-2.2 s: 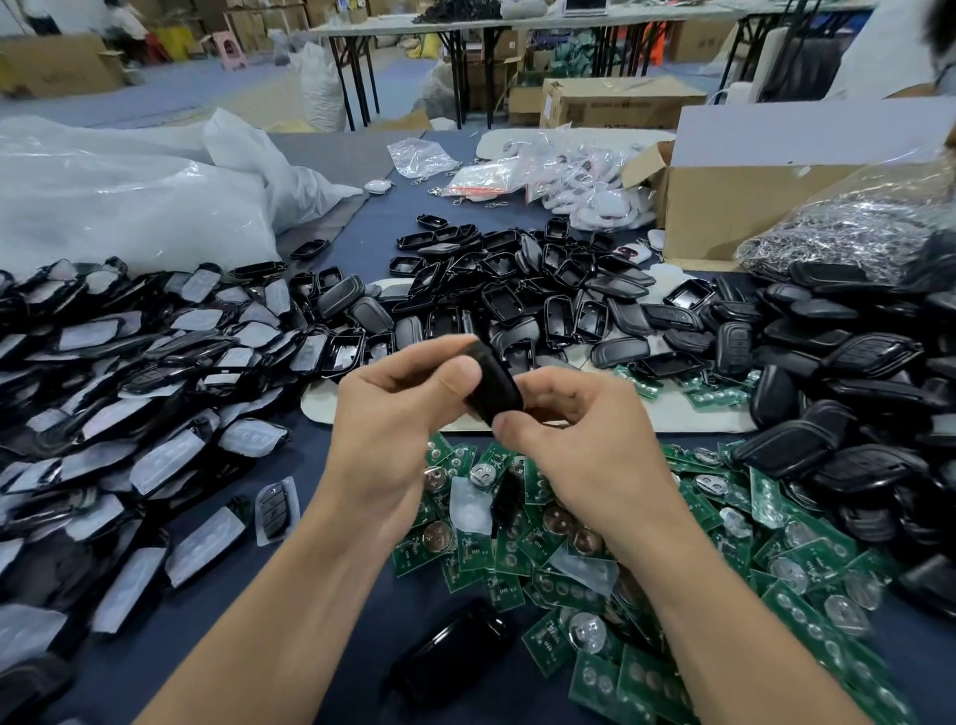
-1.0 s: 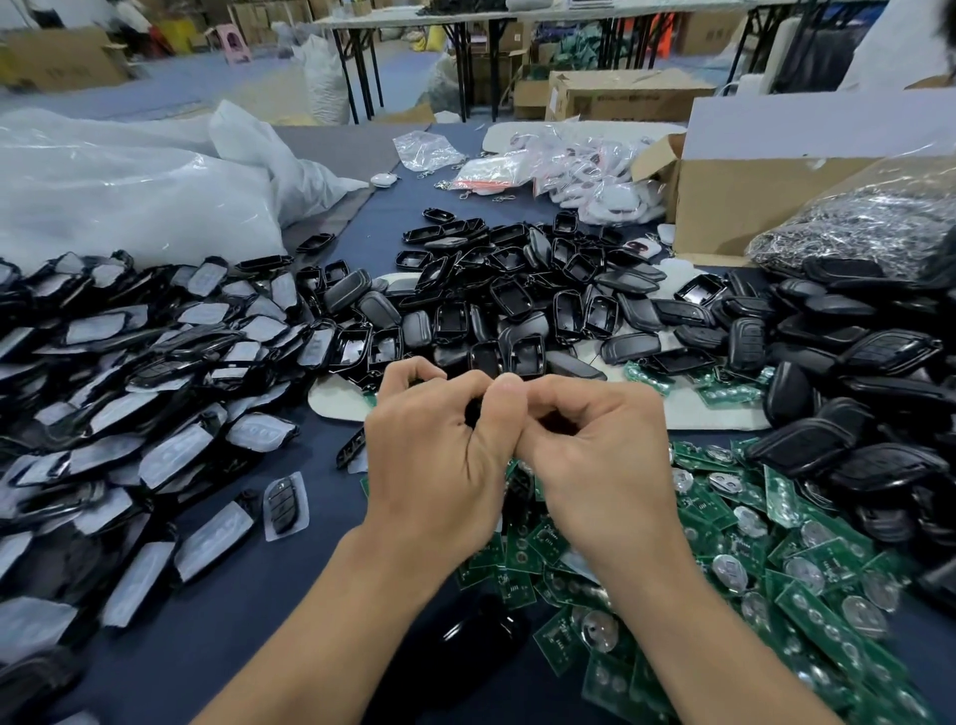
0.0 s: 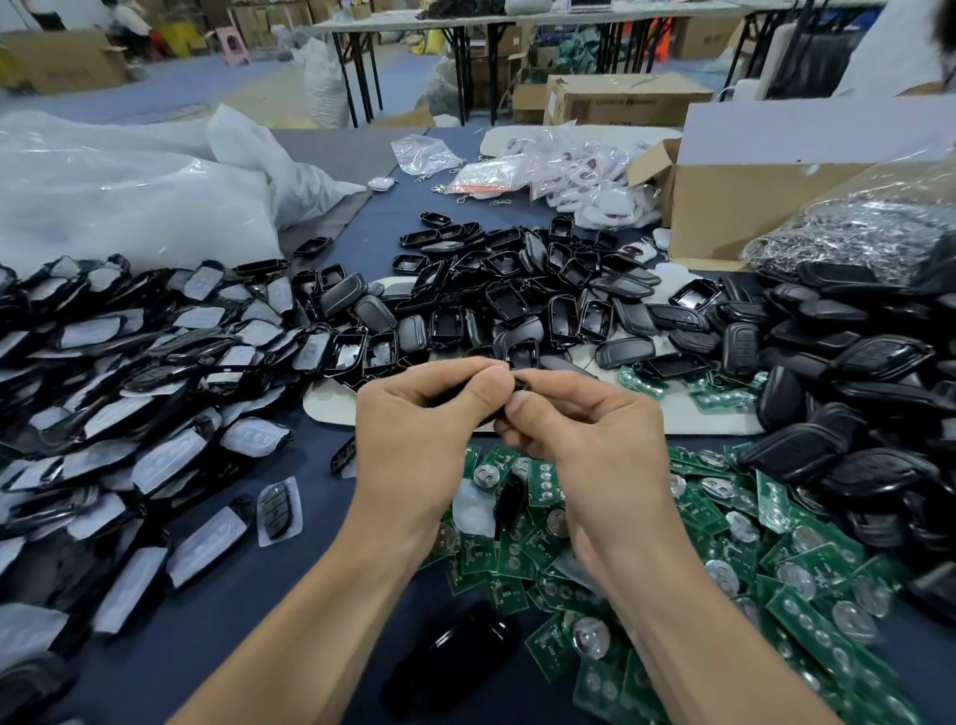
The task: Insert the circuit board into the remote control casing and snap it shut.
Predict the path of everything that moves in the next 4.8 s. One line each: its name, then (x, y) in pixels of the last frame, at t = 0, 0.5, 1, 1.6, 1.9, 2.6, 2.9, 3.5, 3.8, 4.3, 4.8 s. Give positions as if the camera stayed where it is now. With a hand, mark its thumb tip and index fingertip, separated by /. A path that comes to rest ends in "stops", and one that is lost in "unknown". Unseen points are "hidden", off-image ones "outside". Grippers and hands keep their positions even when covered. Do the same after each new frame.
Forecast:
assembled black remote key fob: (500, 389) (526, 380) hidden hidden hidden hidden hidden hidden hidden hidden hidden
black remote casing half: hidden hidden hidden (475, 371) (418, 353) (398, 349) (404, 352) (419, 364) (426, 369) (460, 398) (478, 400)
green circuit board: hidden hidden hidden hidden hidden hidden hidden hidden (475, 446) (527, 387) (521, 385)
left hand: (498, 362)/(509, 363) (383, 332)/(451, 342) (383, 334)/(425, 343) (444, 350)/(485, 361) (389, 343)/(403, 329) (365, 332)/(379, 326) (373, 338)/(399, 324) (392, 347)/(417, 335) (404, 350)/(436, 344) (439, 376)/(475, 362) (462, 403)/(477, 375)
right hand: (500, 401)/(499, 378) (551, 410)/(546, 386) (579, 375)/(565, 337) (491, 386)/(473, 354) (504, 417)/(487, 381) (488, 468)/(469, 450) (459, 476)/(451, 438) (442, 517)/(425, 461) (470, 465)/(462, 441) (526, 388)/(534, 400) (532, 387)/(526, 388)

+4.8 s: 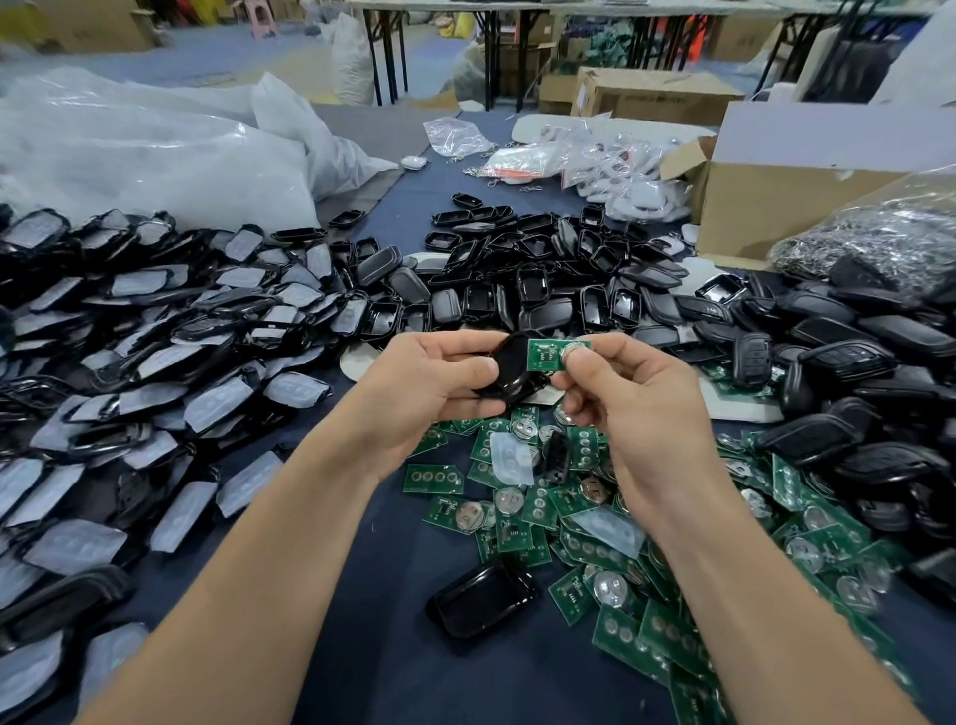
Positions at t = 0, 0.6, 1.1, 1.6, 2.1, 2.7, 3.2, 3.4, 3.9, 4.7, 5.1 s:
black remote casing half: (511, 369) (524, 379) (524, 381) (531, 382) (539, 376) (532, 383) (532, 385) (530, 385) (532, 380) (507, 343) (302, 283)
green circuit board: (556, 356) (545, 373) (530, 390) (532, 390) (568, 353) (562, 362) (540, 394) (538, 393) (532, 387) (507, 343) (299, 277)
left hand: (495, 371)/(510, 346) (502, 398)/(526, 357) (516, 411)/(539, 366) (522, 400)/(533, 363) (516, 381)/(524, 360) (509, 383)/(525, 360) (517, 408)/(536, 369) (518, 406)/(536, 370) (530, 400)/(536, 364) (497, 349)/(507, 318) (308, 281)/(293, 285)
right hand: (566, 359)/(562, 358) (556, 368)/(561, 343) (537, 379)/(543, 361) (539, 376)/(551, 355) (584, 361)/(591, 345) (563, 372)/(584, 350) (549, 379)/(557, 372) (546, 380)/(556, 373) (530, 380)/(545, 374) (547, 377)/(542, 355) (450, 394)/(422, 387)

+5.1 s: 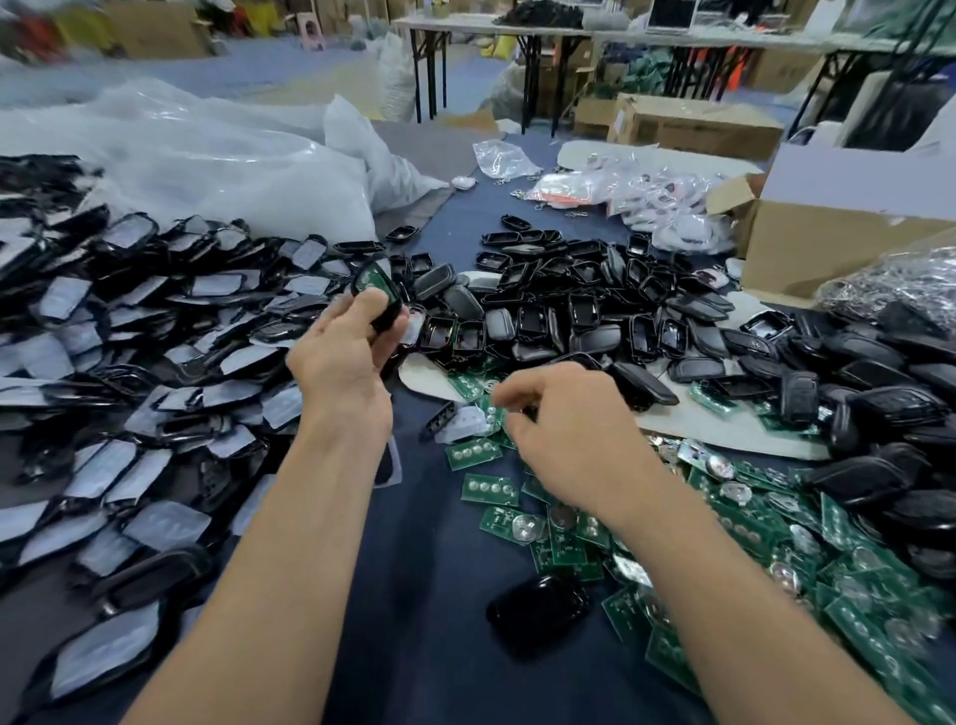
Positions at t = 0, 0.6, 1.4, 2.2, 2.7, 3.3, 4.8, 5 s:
black remote casing half: (378, 296) (365, 319) (361, 329) (536, 388) (536, 380) (527, 354) (568, 379) (577, 379)
green circuit board: (376, 290) (371, 321) (364, 332) (540, 374) (540, 375) (529, 351) (571, 373) (577, 375)
black remote button cover: hidden hidden hidden (587, 390) (591, 389) (578, 365) (588, 374) (592, 381)
left hand: (385, 294)/(369, 297) (366, 313)/(348, 299) (362, 323)/(354, 309) (541, 392)/(573, 369) (554, 417)/(575, 371) (548, 385)/(562, 346) (570, 380)/(595, 346) (574, 395)/(600, 347)
right hand: (511, 409)/(484, 401) (454, 380)/(431, 381) (403, 353)/(392, 327) (611, 382)/(599, 402) (606, 382)/(596, 381) (594, 373)/(614, 386) (577, 417)/(577, 363) (582, 412)/(588, 364)

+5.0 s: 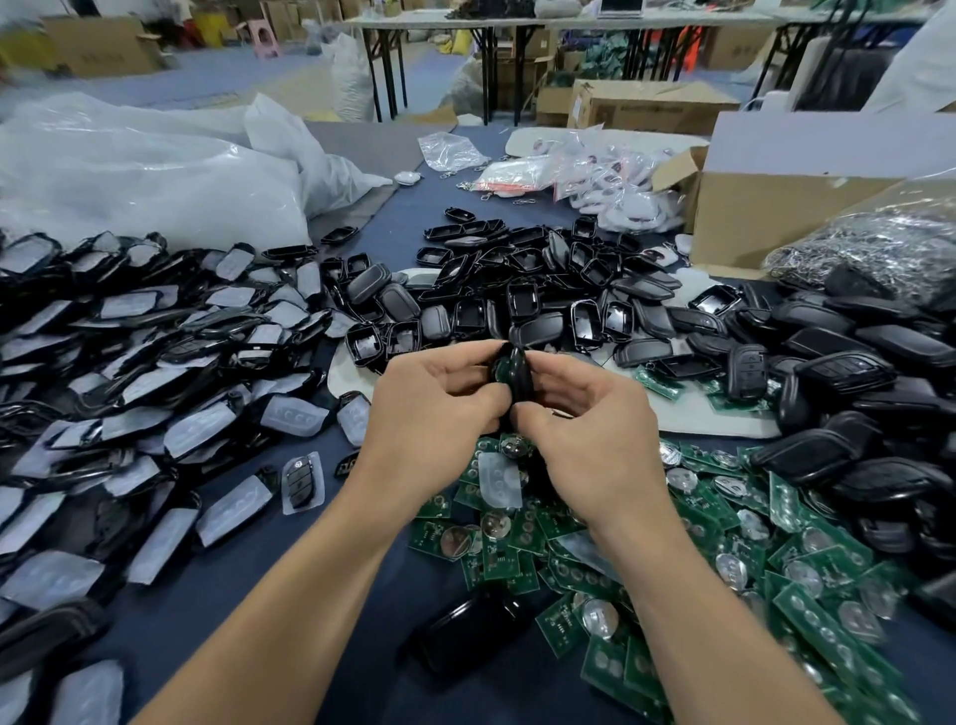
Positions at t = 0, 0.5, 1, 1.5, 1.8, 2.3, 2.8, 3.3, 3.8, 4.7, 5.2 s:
black remote casing half: (503, 375) (502, 387) (505, 391) (522, 399) (505, 393) (509, 392) (516, 390) (517, 366) (520, 373) (532, 368) hidden
black remote button cover: (520, 375) (513, 387) (516, 391) (529, 399) (508, 389) (514, 387) (519, 384) (522, 360) (524, 368) (535, 362) hidden
left hand: (504, 392)/(522, 339) (516, 421)/(512, 357) (519, 428)/(512, 361) (510, 379)/(524, 361) (490, 365)/(510, 357) (499, 366)/(520, 359) (515, 380)/(533, 346) (531, 348)/(540, 314) (511, 349)/(540, 336) (511, 369)/(529, 332) (483, 353)/(499, 348)
right hand: (514, 410)/(511, 358) (512, 423)/(500, 365) (517, 426)/(501, 371) (523, 428)/(503, 360) (515, 394)/(502, 368) (515, 400)/(511, 368) (524, 397)/(521, 366) (511, 389)/(512, 361) (503, 405)/(503, 373) (524, 398)/(526, 362) (666, 324)/(651, 300)

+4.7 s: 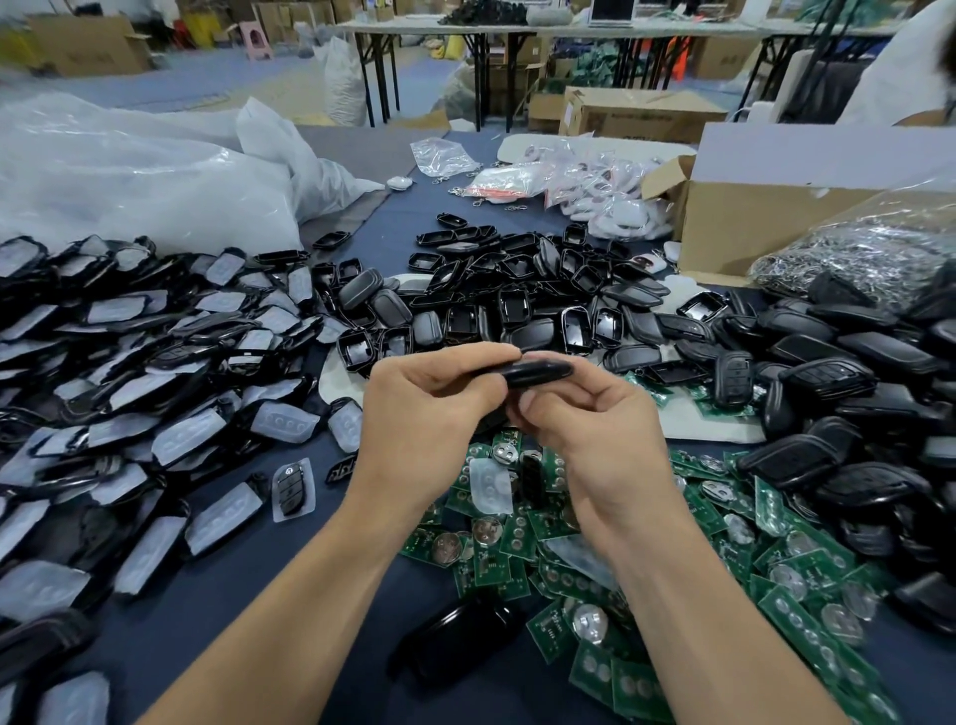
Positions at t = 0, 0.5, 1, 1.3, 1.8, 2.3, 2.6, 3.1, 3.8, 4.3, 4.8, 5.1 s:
black remote casing half: hidden (582, 380) (573, 376) (561, 378) (513, 373) (449, 353) (457, 358) (455, 364) (473, 376) (496, 385) (477, 407) (508, 393)
green circuit board: hidden hidden hidden hidden hidden hidden (511, 449) (508, 437) (561, 386) (535, 367) (517, 377) (518, 400)
left hand: (502, 376)/(520, 340) (474, 360)/(490, 355) (474, 379)/(494, 359) (520, 410)/(524, 373) (504, 371)/(516, 325) (429, 322)/(444, 313) (436, 323)/(470, 321) (438, 327)/(469, 323) (462, 345)/(482, 341) (492, 390)/(502, 345) (478, 377)/(499, 371) (492, 422)/(527, 364)
right hand: (515, 405)/(516, 369) (654, 332)/(639, 309) (605, 373)/(576, 354) (585, 379)/(575, 371) (526, 395)/(519, 384) (494, 459)/(479, 427) (505, 455)/(487, 444) (517, 450)/(516, 431) (557, 394)/(568, 388) (520, 394)/(542, 362) (527, 387)/(525, 360) (537, 398)/(536, 390)

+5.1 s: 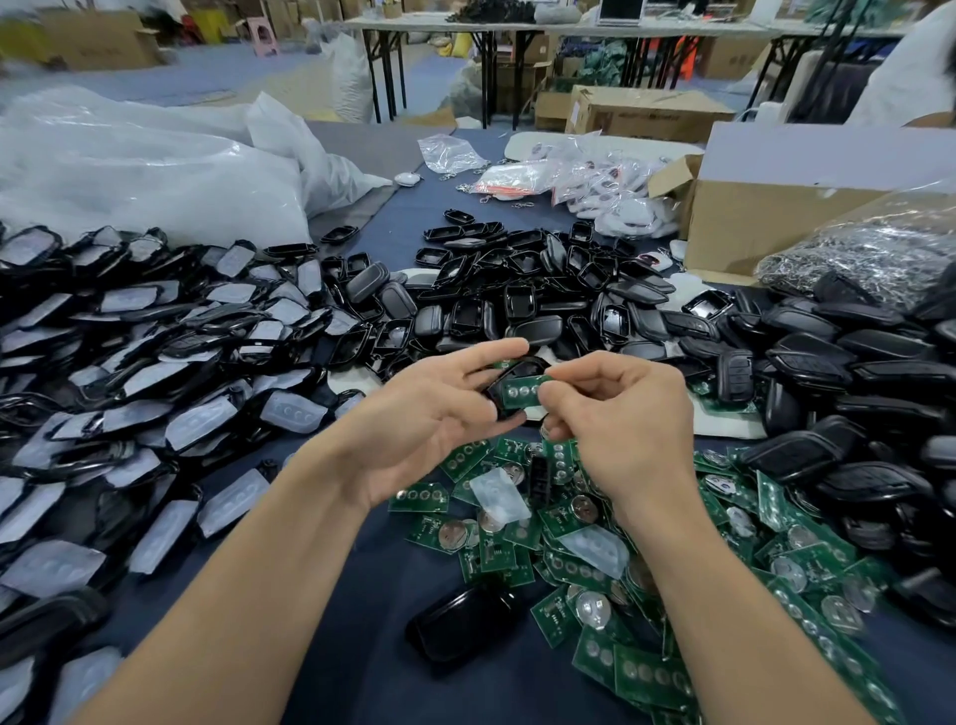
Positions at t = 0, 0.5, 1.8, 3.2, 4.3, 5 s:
black remote casing half: (514, 384) (516, 384) (517, 385) (256, 317) (478, 392) (457, 403)
green circuit board: (524, 392) (522, 392) (515, 389) (250, 311) (467, 385) (456, 397)
black remote cover with gray pad: (350, 405) (350, 405) (350, 405) (334, 411) (530, 388) (524, 382)
left hand: (498, 413)/(533, 357) (502, 406)/(512, 378) (502, 399)/(511, 378) (269, 324)/(236, 307) (510, 387)/(514, 379) (473, 350)/(507, 338)
right hand: (543, 390)/(542, 382) (536, 378)/(536, 375) (531, 373)/(533, 380) (349, 412)/(352, 399) (520, 415)/(511, 403) (539, 387)/(515, 372)

